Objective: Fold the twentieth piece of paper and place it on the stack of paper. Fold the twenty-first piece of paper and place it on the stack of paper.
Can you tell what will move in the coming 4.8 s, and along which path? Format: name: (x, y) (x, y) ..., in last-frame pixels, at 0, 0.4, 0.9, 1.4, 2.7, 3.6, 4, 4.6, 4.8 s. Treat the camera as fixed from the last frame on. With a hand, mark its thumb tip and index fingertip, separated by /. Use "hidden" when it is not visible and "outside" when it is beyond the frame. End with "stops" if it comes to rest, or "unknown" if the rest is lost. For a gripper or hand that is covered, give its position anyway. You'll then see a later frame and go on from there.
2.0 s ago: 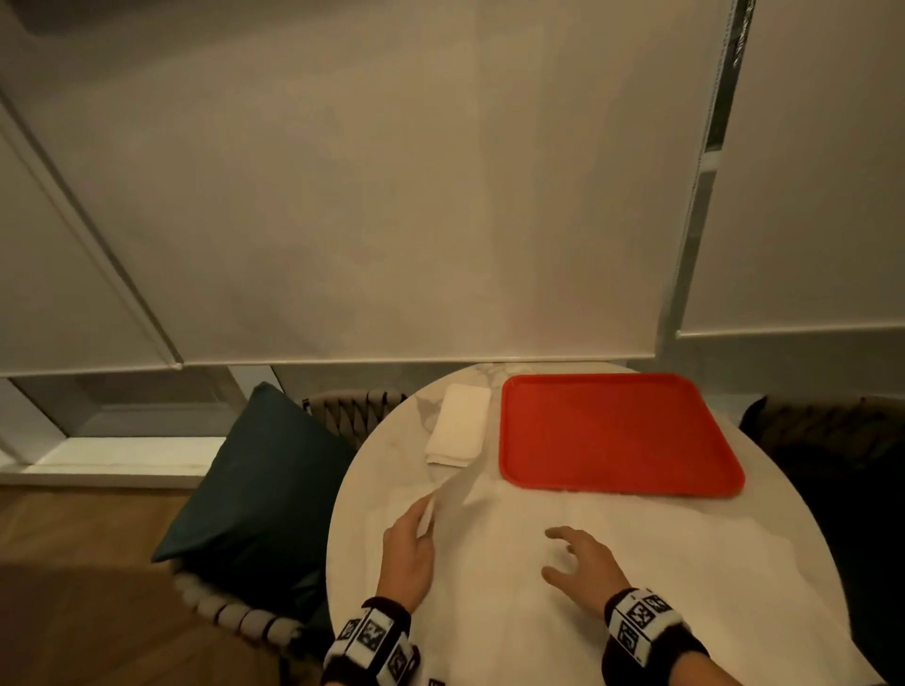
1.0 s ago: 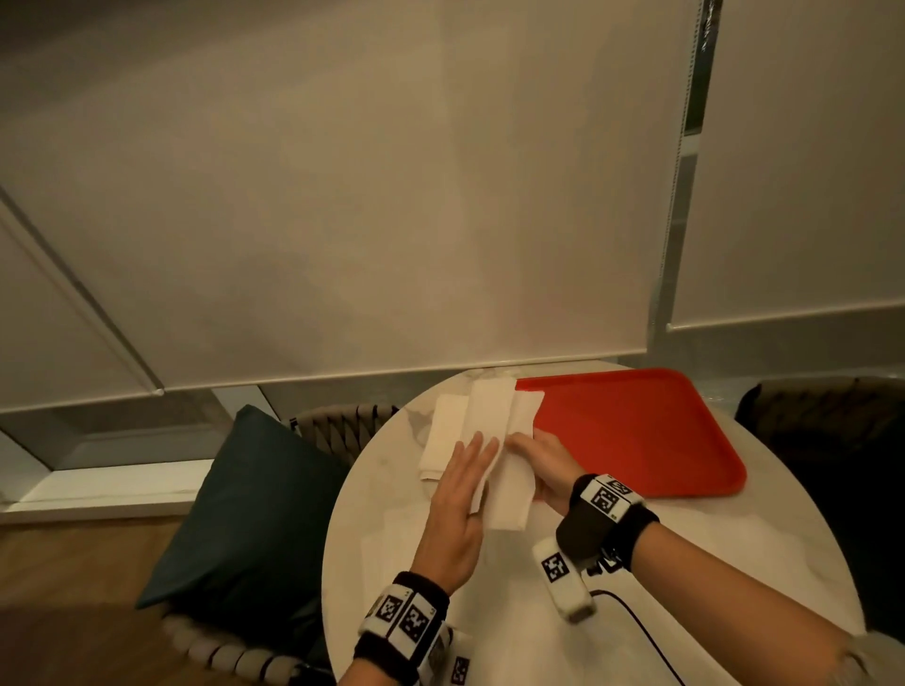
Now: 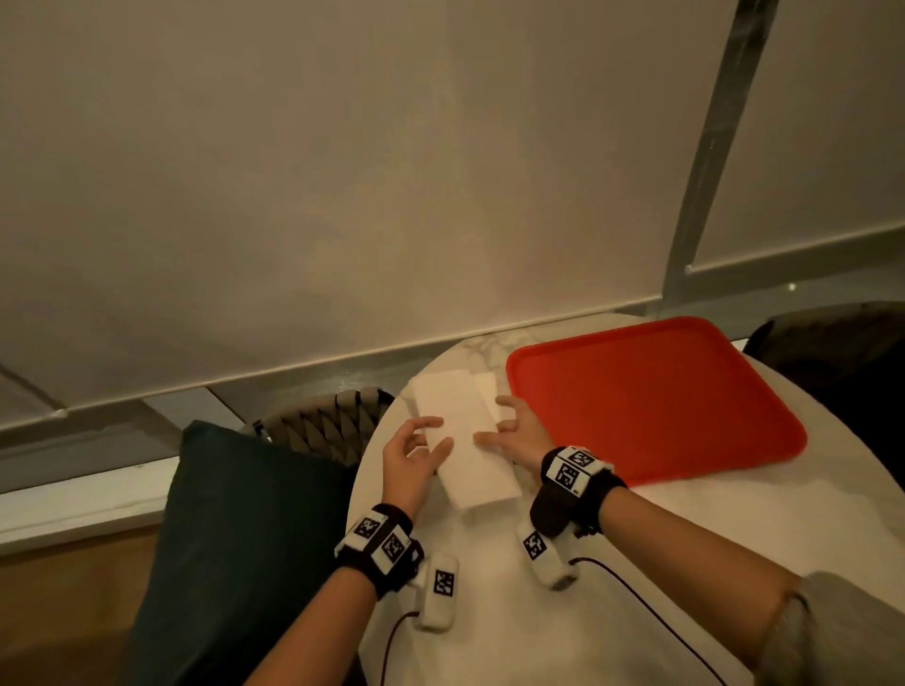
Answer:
white paper sheet: (465, 440) (459, 412) (468, 420) (471, 418) (473, 382) (474, 425) (488, 424) stops
left hand: (452, 443)/(442, 426) (433, 403)/(437, 387) (458, 425)/(453, 393) (462, 422)/(461, 386) (458, 391)/(450, 361) (464, 441)/(456, 409) (492, 444)/(491, 417) (622, 657)/(606, 588) (617, 657)/(606, 598)
right hand: (474, 437)/(493, 402) (483, 428)/(476, 397) (477, 426)/(475, 402) (479, 414)/(492, 402) (497, 375)/(504, 367) (489, 440)/(489, 403) (548, 424)/(547, 398) outside/(710, 595) (729, 640)/(721, 608)

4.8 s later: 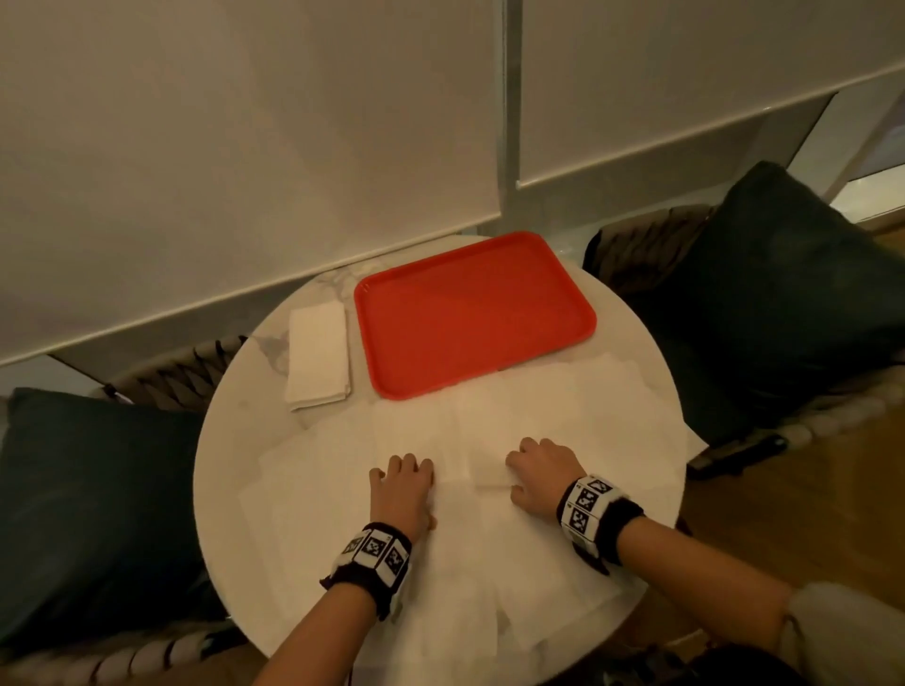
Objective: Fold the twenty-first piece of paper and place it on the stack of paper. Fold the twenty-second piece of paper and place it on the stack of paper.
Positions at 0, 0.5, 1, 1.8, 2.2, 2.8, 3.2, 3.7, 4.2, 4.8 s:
white paper sheet: (491, 488) (466, 406) (417, 345) (397, 383) (356, 380) (306, 357) (318, 347) stops
left hand: (432, 517)/(427, 475) (473, 428)/(438, 358) (357, 331)/(344, 315) (334, 369)/(335, 369) (326, 344)/(333, 372) (287, 364)/(287, 333) (300, 354)/(291, 324) (299, 357)/(297, 332) (449, 474)/(444, 436) (444, 519)/(422, 469)
right hand: (513, 484)/(515, 463) (497, 402)/(503, 403) (490, 327)/(478, 302) (425, 342)/(424, 330) (346, 363)/(341, 342) (319, 359)/(317, 307) (324, 348)/(327, 321) (331, 352)/(338, 322) (461, 434)/(460, 417) (514, 493)/(494, 450)

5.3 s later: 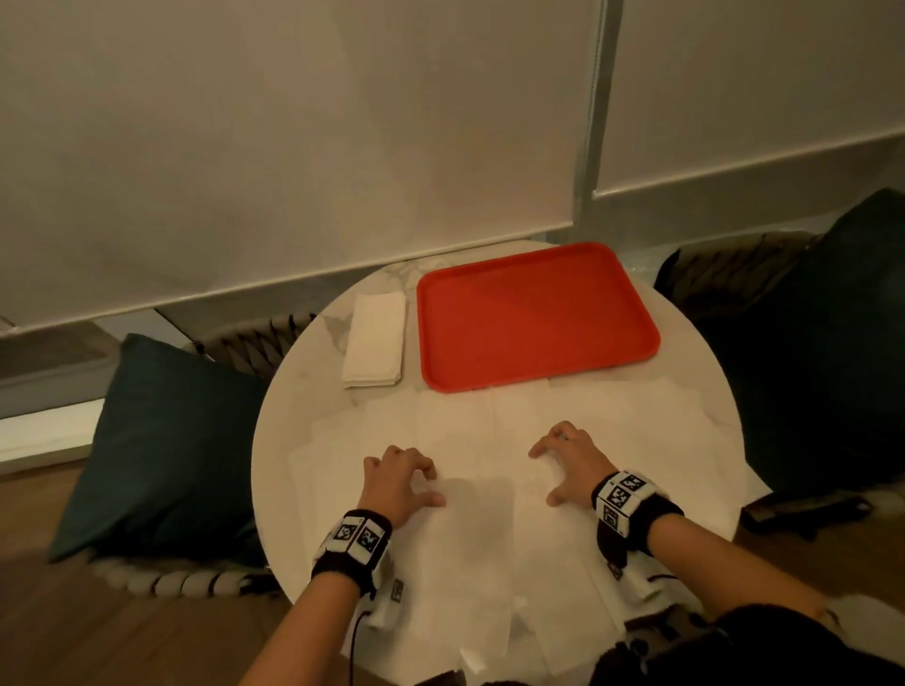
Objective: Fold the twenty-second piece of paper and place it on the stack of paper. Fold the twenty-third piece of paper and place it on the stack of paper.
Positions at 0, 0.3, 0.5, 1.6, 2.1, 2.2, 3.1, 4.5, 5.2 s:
white paper sheet: (452, 545) (426, 477) (412, 431) (384, 366) (349, 319) (349, 326) (371, 331) stops
white paper sheet: hidden hidden hidden hidden hidden hidden hidden (573, 568) (579, 542)
left hand: (449, 500)/(433, 486) (418, 425)/(401, 405) (412, 361)/(404, 350) (377, 357)/(380, 354) (347, 342)/(345, 333) (333, 332)/(325, 310) (364, 345)/(360, 324) (543, 514)/(533, 467) (559, 476)/(550, 471)
right hand: (545, 502)/(531, 455) (526, 459)/(519, 437) (504, 322)/(477, 345) (413, 332)/(427, 304) (364, 330)/(364, 324) (366, 321)/(370, 310) (387, 330)/(386, 316) (566, 517)/(570, 485) (557, 508)/(575, 473)

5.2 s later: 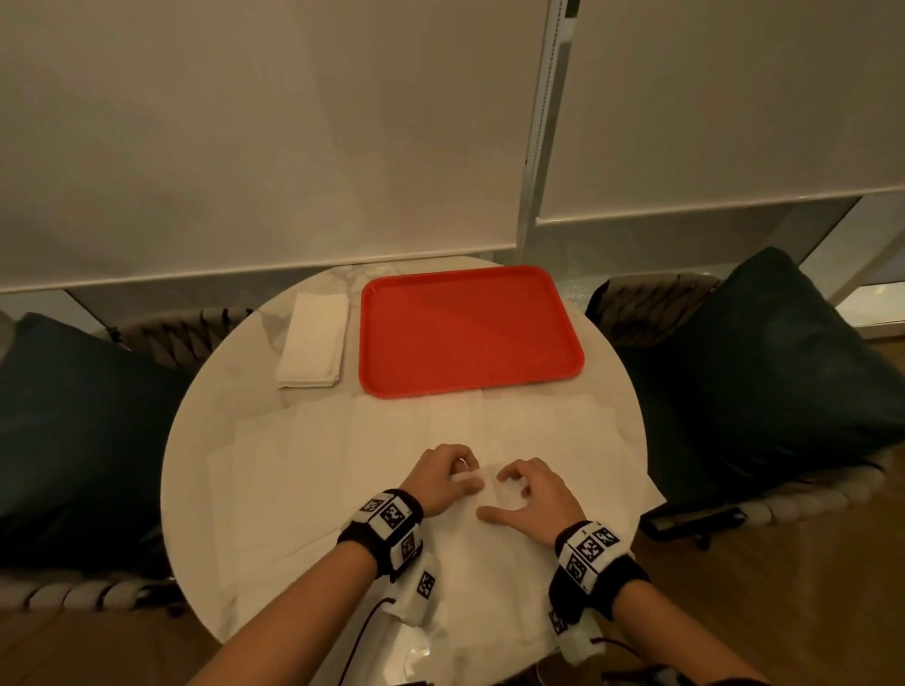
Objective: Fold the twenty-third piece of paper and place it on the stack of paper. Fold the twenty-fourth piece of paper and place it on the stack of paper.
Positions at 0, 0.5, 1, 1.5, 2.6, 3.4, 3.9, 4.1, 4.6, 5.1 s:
white paper sheet: (495, 545) (437, 417) (334, 398) (300, 367) (285, 380) (278, 292) (296, 314) stops
left hand: (482, 482)/(474, 477) (370, 348)/(389, 354) (330, 368)/(335, 376) (331, 393)/(322, 390) (277, 364)/(290, 377) (291, 327)/(291, 302) (305, 356)/(305, 323) (304, 350)/(298, 326) (324, 488)/(304, 438) (322, 500)/(310, 472)
right hand: (477, 512)/(497, 479) (447, 387)/(450, 371) (367, 361)/(398, 340) (332, 372)/(328, 389) (335, 368)/(331, 360) (319, 315)/(321, 297) (323, 349)/(337, 318) (328, 345)/(338, 319) (353, 451)/(352, 438) (374, 506)/(362, 476)

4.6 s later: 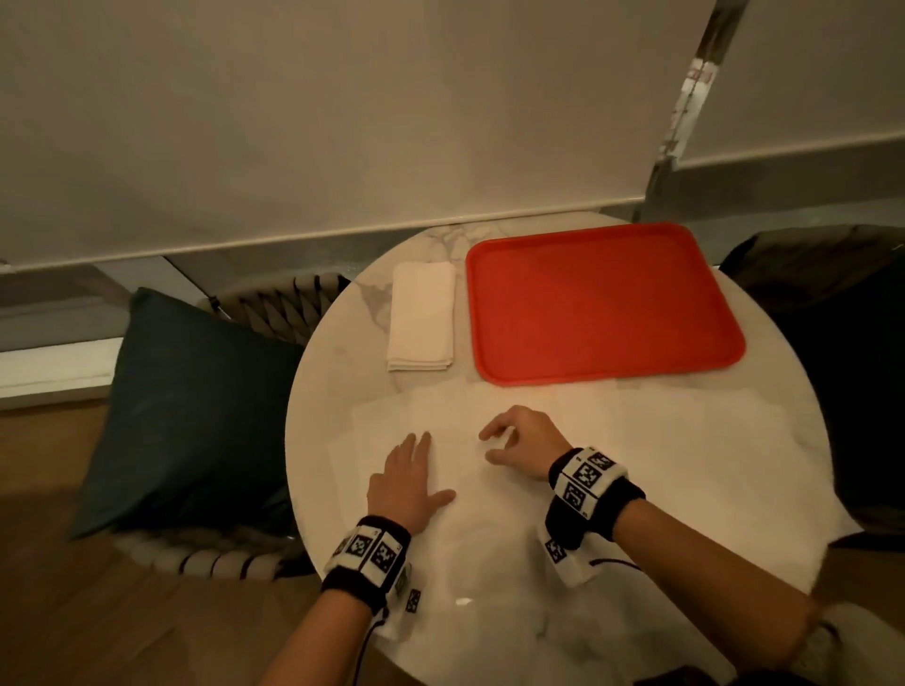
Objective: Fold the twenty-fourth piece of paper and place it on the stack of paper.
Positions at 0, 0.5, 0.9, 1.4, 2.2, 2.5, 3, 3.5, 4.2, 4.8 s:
white paper sheet: (445, 474) (445, 474) (445, 474) (438, 479) (421, 397) (456, 403) (425, 379) (402, 410) (401, 354) (404, 280)
left hand: (452, 488)/(424, 430) (451, 500)/(434, 468) (476, 523)/(459, 476) (408, 507)/(421, 477) (371, 456)/(366, 434) (371, 456)/(311, 431) (412, 395)/(404, 386) (353, 405)/(358, 394) (389, 348)/(363, 312) (398, 311)/(397, 279)
right hand: (486, 454)/(482, 438) (508, 512)/(490, 476) (507, 509)/(490, 476) (508, 507)/(489, 478) (459, 409)/(456, 396) (473, 396)/(475, 377) (415, 475)/(401, 414) (446, 384)/(454, 389) (427, 346)/(424, 327) (429, 310)/(432, 272)

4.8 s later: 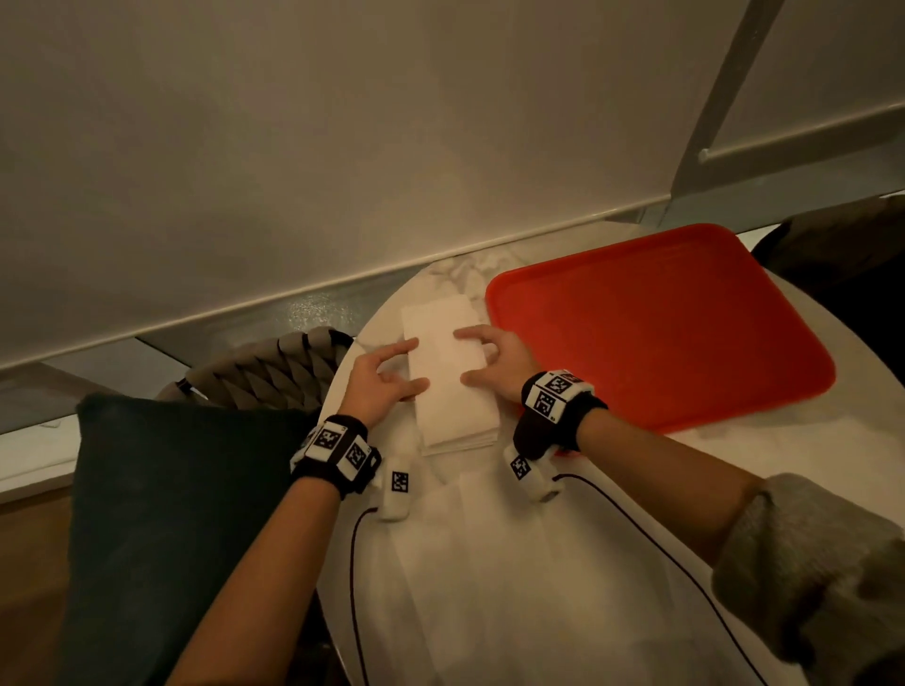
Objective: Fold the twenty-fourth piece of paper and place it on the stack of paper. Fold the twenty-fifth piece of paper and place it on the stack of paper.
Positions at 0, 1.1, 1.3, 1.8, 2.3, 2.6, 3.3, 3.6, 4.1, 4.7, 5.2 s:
white paper sheet: (450, 371) (515, 447) (515, 447) (515, 447) (515, 447) (515, 447) (515, 447) hidden hidden hidden hidden
white paper sheet: hidden (520, 567) (520, 567) (550, 580) (501, 542) (513, 538) (483, 442) (453, 365) (451, 376) stops
left hand: (426, 386)/(417, 344) (519, 548)/(473, 525) (528, 555)/(458, 518) (527, 564)/(527, 541) (451, 555)/(440, 535) (519, 533)/(509, 547) (432, 440)/(435, 423) (427, 376)/(420, 347) (433, 392)/(424, 345) (456, 462)/(450, 431) (577, 593)/(540, 536)
right hand: (464, 379)/(458, 330) (579, 545)/(568, 510) (600, 579)/(580, 523) (596, 536)/(604, 479) (550, 514)/(540, 484) (515, 536)/(523, 507) (484, 412)/(478, 390) (458, 359)/(489, 294) (455, 389)/(460, 339) (541, 419)/(533, 376) (634, 630)/(609, 546)

